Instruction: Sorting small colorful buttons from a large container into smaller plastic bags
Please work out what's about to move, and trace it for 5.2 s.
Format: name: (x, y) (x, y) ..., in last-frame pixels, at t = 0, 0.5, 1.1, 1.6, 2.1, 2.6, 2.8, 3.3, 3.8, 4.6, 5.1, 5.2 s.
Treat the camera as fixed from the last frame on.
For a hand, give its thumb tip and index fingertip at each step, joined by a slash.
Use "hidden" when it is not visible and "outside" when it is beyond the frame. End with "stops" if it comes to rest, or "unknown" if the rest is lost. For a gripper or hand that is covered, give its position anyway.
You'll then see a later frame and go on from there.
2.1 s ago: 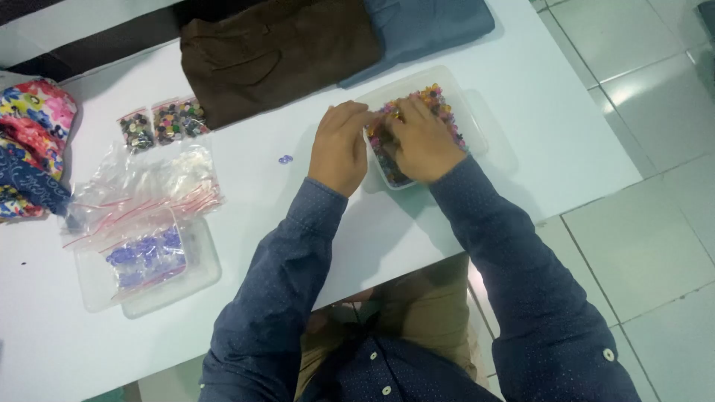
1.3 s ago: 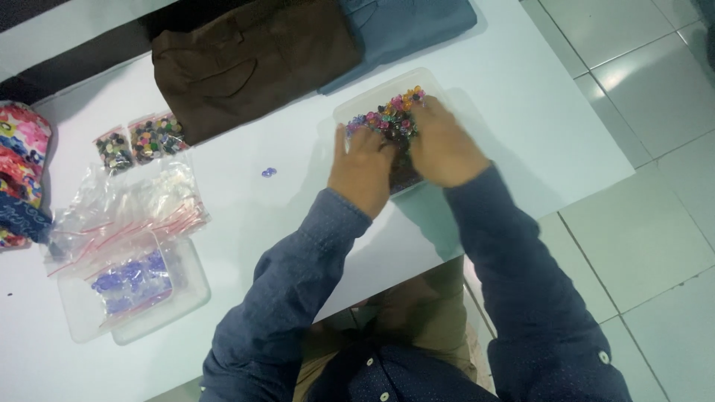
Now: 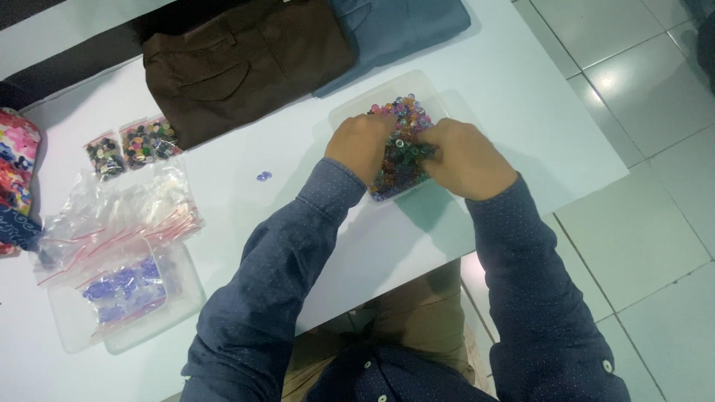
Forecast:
left hand: (371, 142)/(387, 134) (367, 137)/(382, 111) (375, 133)/(391, 117) (369, 125)/(369, 120) (358, 128)/(359, 125) (355, 130)/(356, 126) (359, 136)/(365, 131) (381, 180)/(390, 160) (367, 156)/(375, 140) (371, 141)/(373, 134) (368, 134)/(372, 124) (368, 134)/(372, 125)
right hand: (425, 161)/(416, 144) (403, 154)/(400, 144) (412, 133)/(399, 116) (403, 135)/(391, 124) (403, 148)/(395, 137) (395, 143)/(389, 134) (417, 128)/(398, 121) (436, 133)/(421, 118) (420, 157)/(399, 155) (397, 122)/(397, 116) (385, 133)/(380, 117) (379, 137)/(375, 122)

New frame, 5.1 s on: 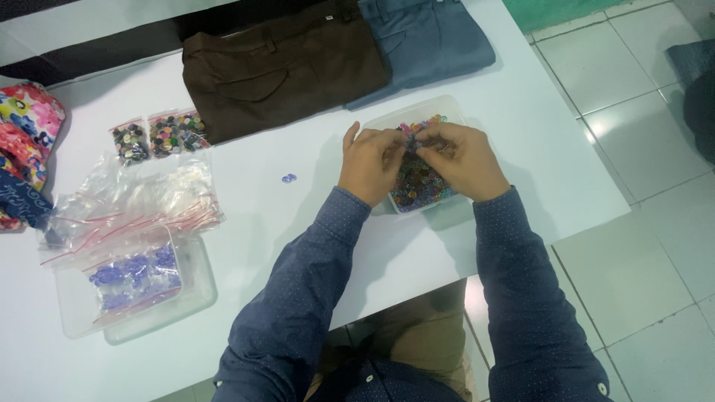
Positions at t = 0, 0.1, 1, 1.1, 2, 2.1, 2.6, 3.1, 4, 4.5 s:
small translucent purple button: (412, 142) (410, 145) (296, 185) (294, 184) (293, 185) (294, 184) (292, 184) (294, 184) stops
small translucent purple button: (407, 141) (405, 144) (285, 185) (286, 183) (285, 185) (286, 185) (283, 185) (286, 185) stops
left hand: (400, 150)/(405, 142) (400, 151)/(405, 143) (280, 195)/(281, 190) (278, 192)/(280, 188) (284, 194)/(278, 188) (282, 194)/(278, 188) (276, 196)/(277, 190) (276, 197)/(280, 191) (391, 190)/(398, 179) (402, 185)/(412, 166)
right hand: (420, 151)/(417, 136) (414, 154)/(411, 140) (295, 192)/(289, 184) (293, 191)/(289, 183) (286, 191)/(286, 179) (292, 193)/(288, 181) (294, 190)/(290, 183) (294, 191)/(290, 183) (436, 188)/(448, 189) (429, 172)/(428, 180)

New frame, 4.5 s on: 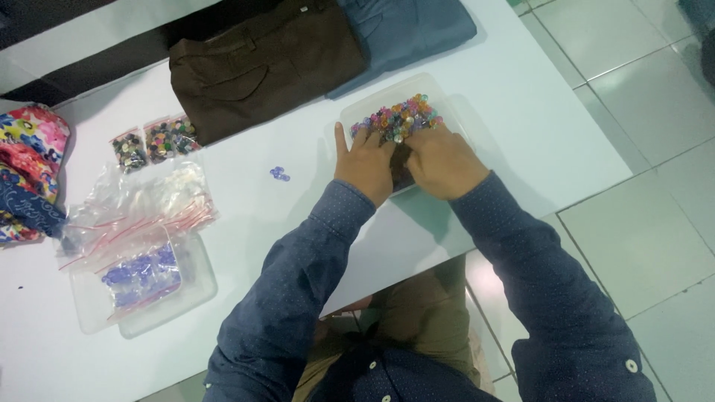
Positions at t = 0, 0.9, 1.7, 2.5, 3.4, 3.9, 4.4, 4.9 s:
left hand: (382, 168)/(392, 148) (391, 166)/(395, 156) (368, 167)/(377, 145) (347, 144)/(356, 130) (346, 145)/(357, 131) (347, 146)/(356, 132) (397, 118)/(394, 116) (402, 164)/(405, 166)
right hand: (406, 152)/(408, 161) (447, 144)/(435, 134) (418, 143)/(401, 128) (387, 126)/(387, 129) (397, 131)/(392, 131) (389, 132)/(377, 129) (404, 123)/(398, 117) (427, 148)/(416, 147)

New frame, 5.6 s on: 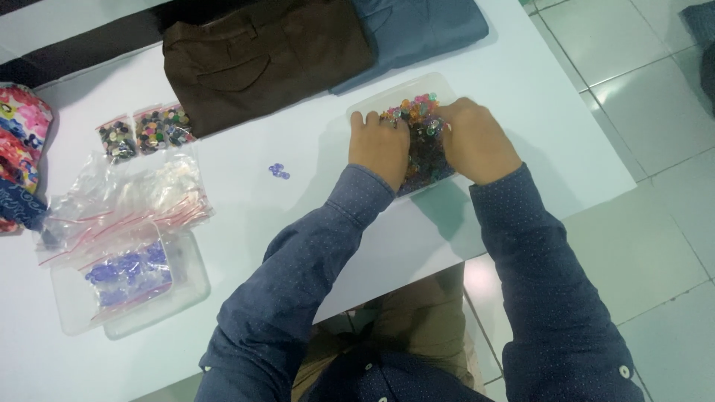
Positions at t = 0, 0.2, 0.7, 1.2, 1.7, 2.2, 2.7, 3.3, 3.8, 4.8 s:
small translucent purple button: hidden hidden hidden hidden hidden hidden (402, 125) (330, 158) (284, 179) (284, 174)
small translucent purple button: hidden hidden hidden hidden hidden hidden (396, 124) (322, 159) (280, 180) (276, 179)
left hand: (395, 152)/(396, 135) (392, 152)/(396, 141) (381, 149)/(387, 148) (384, 143)/(389, 137) (379, 138)/(383, 133) (382, 137)/(388, 130) (392, 137)/(395, 129) (306, 173)/(310, 164) (265, 194)/(266, 191) (259, 194)/(259, 181)
right hand: (446, 126)/(434, 113) (441, 135)/(432, 121) (431, 132)/(429, 129) (426, 128)/(417, 125) (425, 136)/(414, 134) (420, 133)/(408, 123) (403, 137)/(394, 124) (321, 170)/(311, 162) (276, 190)/(271, 186) (276, 186)/(274, 179)

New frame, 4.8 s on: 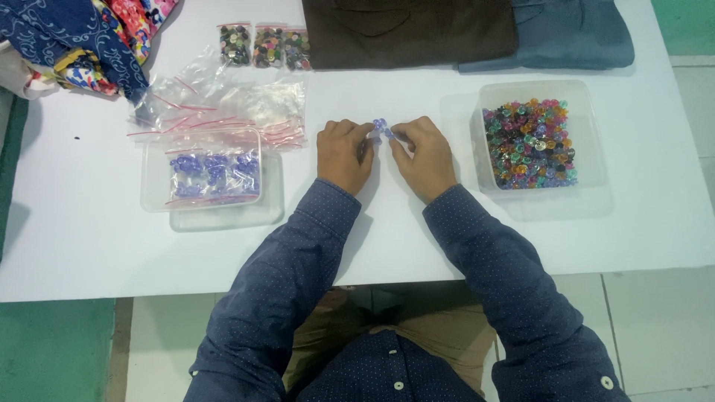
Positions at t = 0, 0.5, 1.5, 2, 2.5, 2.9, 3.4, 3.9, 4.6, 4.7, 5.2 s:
left hand: (367, 143)/(371, 130) (372, 142)/(373, 133) (379, 164)/(371, 175) (420, 224)/(427, 207) (521, 181)/(528, 172) (562, 165)/(589, 142) (517, 113)/(541, 105) (512, 99)/(542, 102) (510, 101)/(532, 108) (511, 102)/(533, 109) (517, 101)/(542, 107)
right hand: (394, 140)/(393, 132) (389, 142)/(390, 134) (405, 167)/(406, 149) (434, 224)/(431, 202) (611, 204)/(613, 179) (592, 201)/(596, 168) (587, 173)/(578, 144) (520, 160)/(514, 139) (578, 139)/(570, 121) (555, 158)/(563, 138) (568, 127)/(560, 102)

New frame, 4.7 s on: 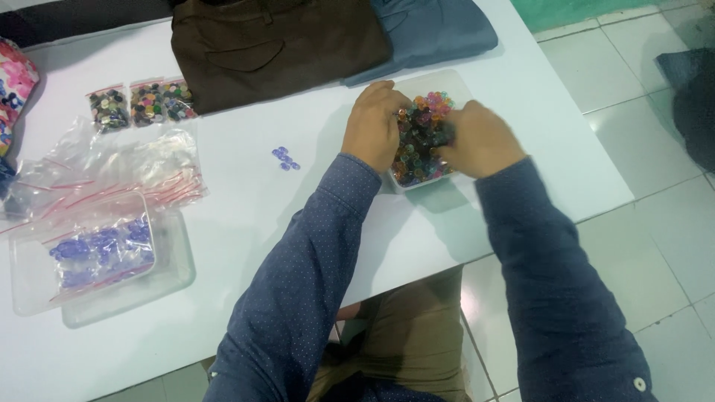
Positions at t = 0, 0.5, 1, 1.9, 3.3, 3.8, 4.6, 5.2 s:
left hand: (387, 107)/(410, 109) (394, 105)/(417, 105) (411, 115)/(422, 111) (420, 116)/(420, 113) (410, 125)/(418, 128) (412, 124)/(419, 119) (405, 124)/(414, 122) (403, 124)/(413, 116)
right hand: (446, 148)/(448, 128) (442, 118)/(428, 97) (451, 145)/(445, 127) (465, 118)/(450, 109) (439, 130)/(431, 121) (444, 137)/(436, 120) (426, 148)/(425, 134) (450, 121)/(438, 114)

